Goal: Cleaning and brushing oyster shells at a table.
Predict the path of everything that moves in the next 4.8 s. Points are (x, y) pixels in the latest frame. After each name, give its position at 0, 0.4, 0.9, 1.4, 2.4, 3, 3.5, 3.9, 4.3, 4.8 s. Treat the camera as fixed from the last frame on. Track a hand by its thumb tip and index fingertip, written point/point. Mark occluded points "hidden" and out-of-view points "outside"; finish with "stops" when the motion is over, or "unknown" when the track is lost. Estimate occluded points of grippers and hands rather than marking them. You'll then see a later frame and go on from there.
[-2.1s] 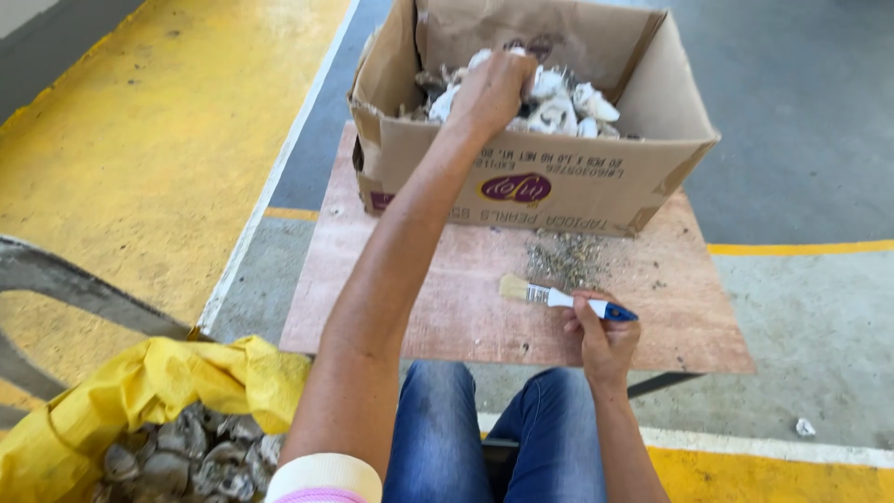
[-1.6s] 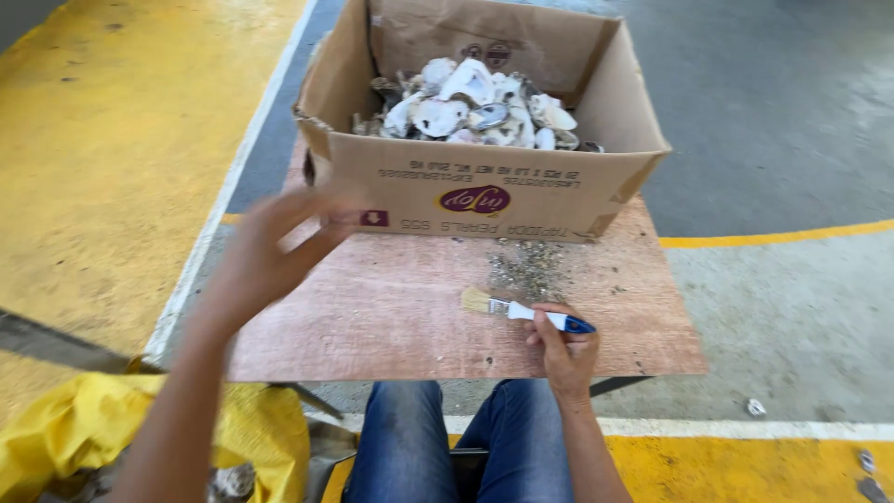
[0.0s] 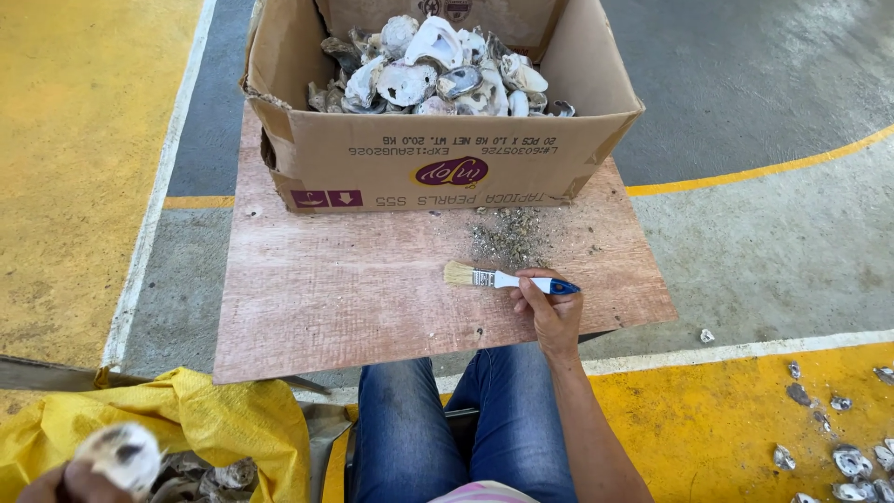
paintbrush with blue and white handle: (508, 281) (510, 290) (460, 276) (441, 286) (462, 264) (505, 256) (499, 269) (474, 289) (460, 304) (468, 299)
right hand: (523, 282)/(521, 275) (527, 289)/(525, 282) (471, 276)/(468, 275) (457, 265)/(455, 265) (466, 261)/(466, 262) (515, 247)/(515, 254) (497, 264)/(494, 266) (481, 289)/(480, 284) (476, 302)/(473, 295) (470, 305)/(469, 298)

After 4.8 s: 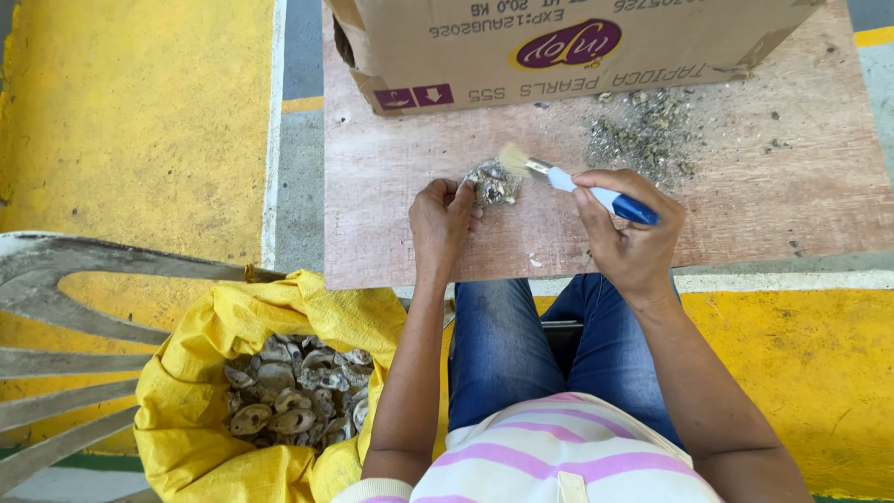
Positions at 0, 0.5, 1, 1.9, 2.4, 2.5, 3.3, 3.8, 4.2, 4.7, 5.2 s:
paintbrush with blue and white handle: (573, 183) (527, 226) (583, 166) (546, 201) (585, 192) (577, 203) (576, 195) (554, 196) (642, 139) (589, 147) (602, 165)
oval oyster shell with dark spot and rough back: (493, 183) (496, 179) (499, 177) (490, 169) (478, 176) (465, 167) (482, 187) (483, 189) (481, 181) (481, 186) (483, 190)
left hand: (467, 181)/(472, 195) (469, 182)/(473, 193) (489, 192)/(482, 190) (494, 200)/(482, 193) (483, 199)/(471, 195) (471, 198)/(459, 197) (467, 192)/(463, 210) (464, 190)/(461, 213) (466, 193)/(461, 203) (474, 192)/(457, 208) (472, 190)/(453, 206)
right hand: (574, 191)/(574, 182) (539, 246)/(537, 232) (594, 167)/(592, 162) (567, 208)/(570, 198) (576, 206)/(576, 200) (582, 214)/(583, 207) (575, 205)/(576, 198) (558, 201)/(559, 196) (616, 144)/(617, 124) (504, 178)/(524, 165) (511, 187)/(532, 177)

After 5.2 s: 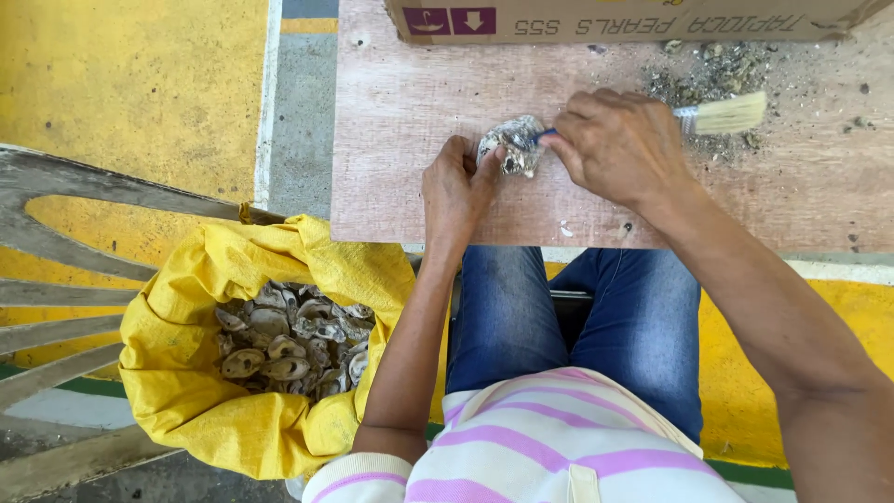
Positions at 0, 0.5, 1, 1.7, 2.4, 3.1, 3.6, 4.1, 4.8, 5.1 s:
paintbrush with blue and white handle: (654, 123) (690, 73) (641, 132) (675, 126) (631, 183) (615, 185) (603, 172) (605, 175) (604, 179) (609, 183)
oval oyster shell with dark spot and rough back: (511, 145) (512, 140) (519, 139) (516, 141) (500, 143) outside outside outside hidden hidden
left hand: (500, 145)/(477, 162) (505, 148)/(489, 161) (511, 160)/(495, 163) (507, 163)/(494, 163) (482, 143)/(477, 159) outside outside outside outside (252, 235)/(176, 173)
right hand: (545, 143)/(569, 133) (614, 88)/(644, 54) (672, 131)/(674, 134) (705, 124)/(701, 121) (642, 195)/(650, 190) (646, 193)/(644, 181) (642, 179)/(639, 166) (639, 182)/(638, 167) (639, 188)/(637, 174) (647, 190)/(644, 178)

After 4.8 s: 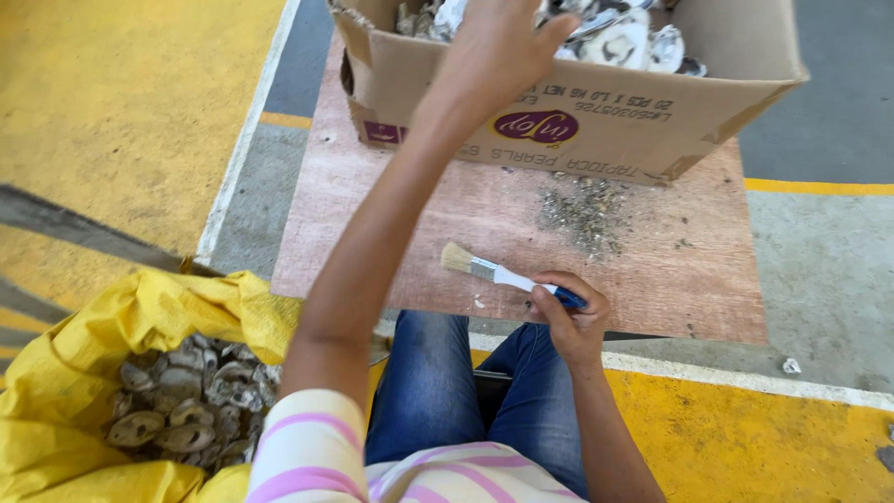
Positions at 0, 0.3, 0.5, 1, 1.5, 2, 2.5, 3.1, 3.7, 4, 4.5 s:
paintbrush with blue and white handle: (511, 278) (516, 282) (517, 275) (514, 278) (529, 268) (550, 268) (550, 255) (524, 269) (549, 264) (536, 268) (533, 255)
small oyster shell: hidden hidden hidden hidden (185, 369) (469, 258) (468, 260) (463, 263) (469, 260) (465, 259) (464, 254)
left hand: (564, 26)/outside (180, 280)/(122, 210) (184, 402)/(106, 381) (224, 396)/(220, 395) (218, 379)/(191, 363) (465, 277)/(454, 230) (468, 279)/(448, 232) (452, 282)/(459, 229) (478, 278)/(449, 249) (476, 279)/(447, 244) (479, 273)/(461, 240)
right hand: (537, 289)/(536, 278) (543, 292)/(541, 282) (550, 289)/(547, 281) (545, 287)/(544, 278) (566, 285)/(562, 277) (589, 271)/(587, 269) (558, 258)/(558, 258) (547, 263)/(548, 260) (565, 257)/(567, 259) (551, 263)/(555, 267) (540, 255)/(544, 256)

